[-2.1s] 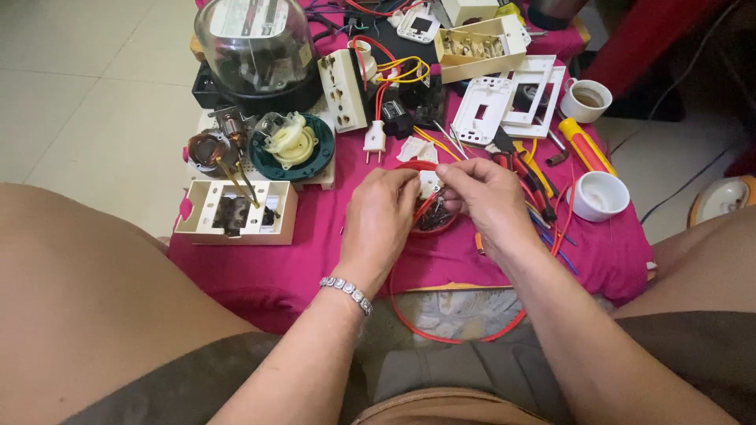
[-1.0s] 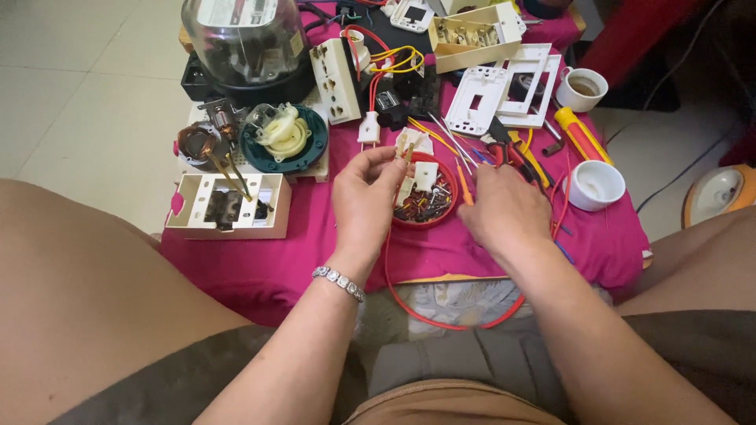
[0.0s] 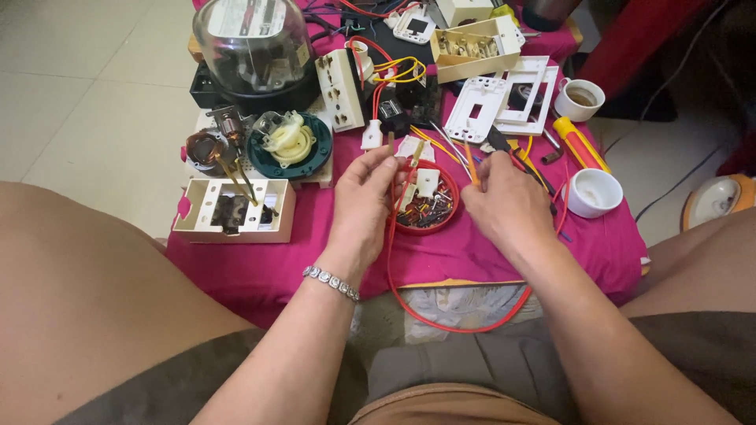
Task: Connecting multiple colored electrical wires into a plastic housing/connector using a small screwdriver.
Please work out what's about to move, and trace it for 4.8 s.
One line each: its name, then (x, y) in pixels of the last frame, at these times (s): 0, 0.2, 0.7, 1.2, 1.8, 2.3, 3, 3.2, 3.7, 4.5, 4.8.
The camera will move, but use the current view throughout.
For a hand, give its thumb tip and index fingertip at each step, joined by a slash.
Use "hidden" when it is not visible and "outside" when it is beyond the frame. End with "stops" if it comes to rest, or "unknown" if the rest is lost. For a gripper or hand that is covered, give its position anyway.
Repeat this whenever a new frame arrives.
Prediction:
red electrical cord with brass plug prongs: (392, 287) (392, 287) (392, 286) (399, 287) (397, 286) (402, 288) (407, 286) (407, 286) (407, 286) (403, 286) (401, 289)
small orange tester screwdriver: (474, 177) (453, 180) (442, 208) (434, 213) (436, 218) (435, 220) (433, 212) (431, 211) (434, 206) (420, 213) (426, 216)
right hand: (475, 192)/(482, 180) (453, 185)/(445, 150) (423, 184)/(415, 162) (420, 187)/(408, 159) (421, 190)/(403, 157) (421, 192)/(407, 160) (424, 185)/(413, 154) (421, 185)/(412, 156) (424, 174)/(422, 144) (417, 180)/(410, 159) (425, 176)/(409, 162)

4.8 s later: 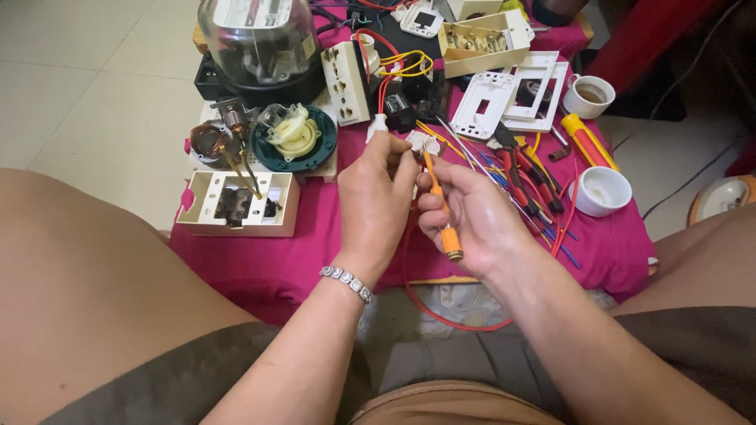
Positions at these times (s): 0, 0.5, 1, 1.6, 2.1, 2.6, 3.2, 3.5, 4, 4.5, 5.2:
small orange tester screwdriver: (441, 207) (441, 207) (442, 206) (442, 202) (453, 198) (467, 197) (468, 193) (471, 194) (473, 192) (477, 189) (481, 190)
left hand: (403, 156)/(408, 149) (400, 153)/(404, 148) (405, 154)/(407, 148) (404, 156)/(406, 150) (390, 147)/(392, 140) (394, 147)/(397, 138) (408, 144)/(417, 134) (403, 141)/(412, 126) (419, 156)/(409, 123) (428, 156)/(412, 145) (443, 171)/(444, 166)
right hand: (433, 170)/(417, 156) (430, 177)/(417, 161) (431, 170)/(424, 169) (431, 169)/(426, 172) (447, 157)/(434, 143) (442, 152)/(437, 150) (438, 152)/(438, 158) (439, 152)/(442, 158) (444, 152)/(445, 157) (444, 154)/(447, 160) (447, 148)/(453, 162)

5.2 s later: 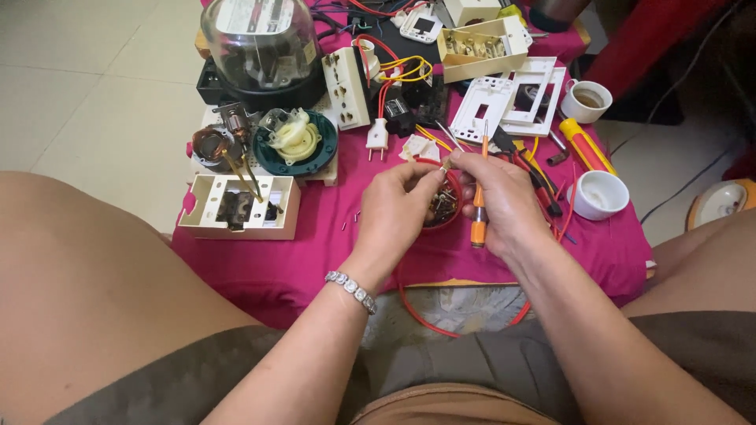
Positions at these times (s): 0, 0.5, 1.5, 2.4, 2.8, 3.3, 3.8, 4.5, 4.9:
small orange tester screwdriver: (481, 195) (455, 207) (454, 212) (451, 202) (449, 206) (448, 203) (448, 202) (447, 197) (446, 192)
left hand: (442, 176)/(443, 172) (413, 163)/(415, 158) (413, 158)/(419, 171) (405, 168)/(413, 170) (402, 170)/(409, 169) (407, 167)/(413, 170) (404, 167)/(410, 165) stops
right hand: (447, 154)/(452, 168) (436, 172)/(429, 157) (430, 182)/(423, 160) (434, 182)/(425, 166) (432, 185)/(422, 169) (431, 182)/(418, 165) (434, 182)/(421, 165) (428, 176)/(422, 159) (430, 176)/(420, 161)

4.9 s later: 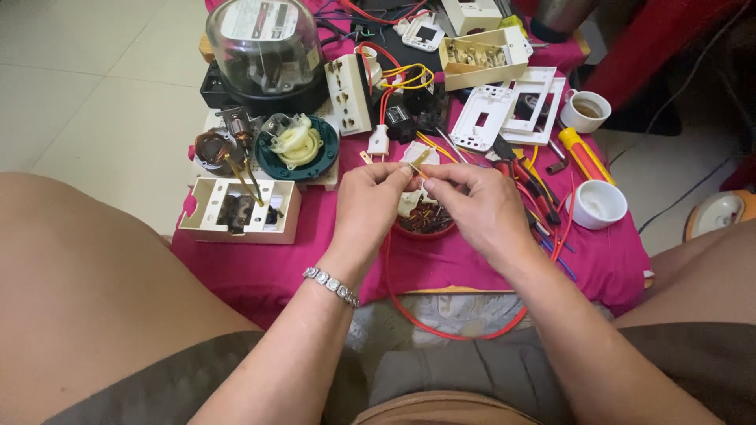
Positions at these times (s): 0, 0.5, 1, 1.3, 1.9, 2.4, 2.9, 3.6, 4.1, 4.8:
red electrical cord with brass plug prongs: (391, 293) (396, 292) (392, 294) (393, 293) (397, 294) (399, 291) (399, 293) (417, 292) (419, 292) (408, 291)
small orange tester screwdriver: (449, 199) (481, 173) (489, 197) (470, 206) stops
left hand: (409, 171)/(415, 170) (413, 171)/(417, 168) (416, 173)/(415, 173) (429, 178)/(427, 175) (442, 188)/(440, 187) (423, 164)/(423, 163) (437, 174)/(432, 165) (411, 149)/(418, 144) (412, 148)/(417, 144) (394, 158)/(396, 157)
right hand: (432, 183)/(422, 168) (461, 161)/(455, 150) (483, 191)/(490, 160) (450, 160)/(447, 153) (441, 169)/(440, 172) (441, 170)/(434, 169) (406, 209)/(397, 181) (423, 178)/(420, 181) (428, 175)/(425, 182) (474, 184)/(472, 182)

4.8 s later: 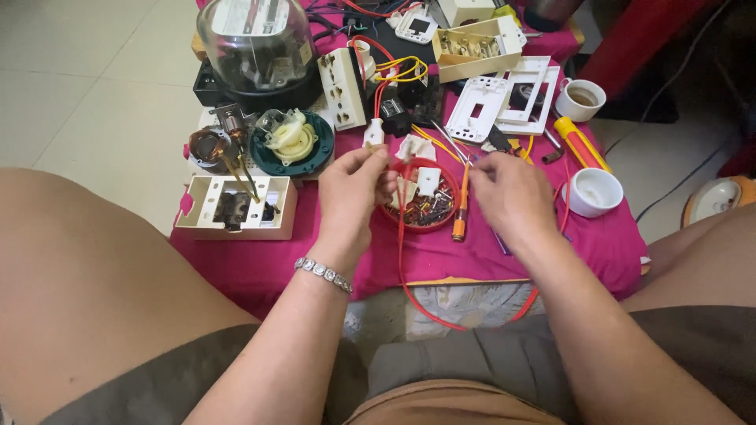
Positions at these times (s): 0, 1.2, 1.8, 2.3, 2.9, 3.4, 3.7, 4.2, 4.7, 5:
red electrical cord with brass plug prongs: (404, 283) (401, 283) (399, 281) (399, 281) (388, 280) stops
long screwdriver with a translucent red handle: hidden (493, 173) (432, 204) (455, 217) (454, 218) (455, 218) (458, 223) (458, 228) (465, 231) (459, 222)
left hand: (387, 151)/(389, 150) (362, 146)/(364, 149) (355, 147)/(357, 146) (381, 157)/(373, 129) (371, 165)/(372, 141) (373, 165)/(377, 144) (374, 165)/(379, 144) (373, 163)/(380, 144) (377, 169)/(387, 148) (359, 157)/(357, 140)
right hand: (468, 176)/(466, 173) (498, 178)/(498, 184) (443, 223)/(446, 207) (473, 239)/(457, 218) (471, 236)/(455, 219) (471, 230)/(454, 216) (478, 228)/(459, 217) (470, 238)/(450, 229) (482, 229)/(452, 231) (465, 227)/(450, 218)

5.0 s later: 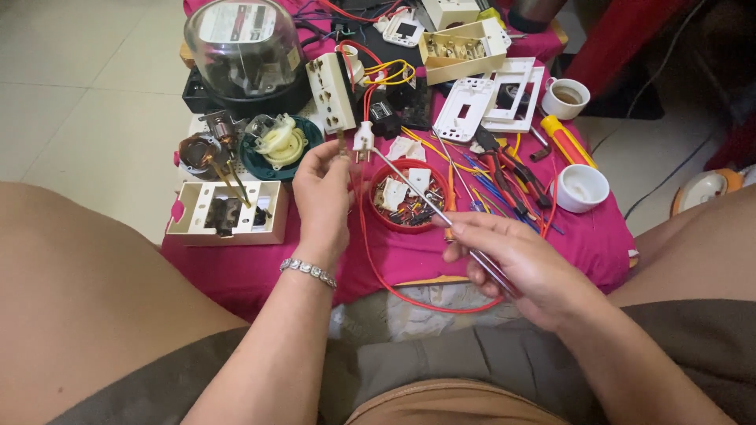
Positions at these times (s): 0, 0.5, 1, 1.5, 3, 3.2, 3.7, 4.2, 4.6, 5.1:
red electrical cord with brass plug prongs: (382, 281) (382, 283) (381, 283) (379, 282) (399, 285) (398, 284) (384, 284) (385, 282) (398, 276) (407, 278)
long screwdriver with a translucent red handle: (446, 222) (446, 221) (440, 221) (443, 222) (447, 182) (454, 141) stops
left hand: (348, 160)/(345, 144) (371, 165)/(361, 149) (367, 167)/(363, 143) (360, 170)/(365, 149) (394, 154)/(391, 154) (381, 154)/(375, 155) (368, 167)/(360, 160) (386, 160)/(383, 156) (394, 174)/(397, 167) (399, 193)/(396, 180)
right hand: (453, 227)/(439, 219) (450, 234)/(442, 220) (450, 239)/(441, 224) (458, 235)/(445, 225) (472, 183)/(469, 161) (471, 165)/(461, 155) (431, 172)/(423, 168) (379, 184)/(385, 190) (406, 178)/(408, 178) (419, 183)/(428, 182)

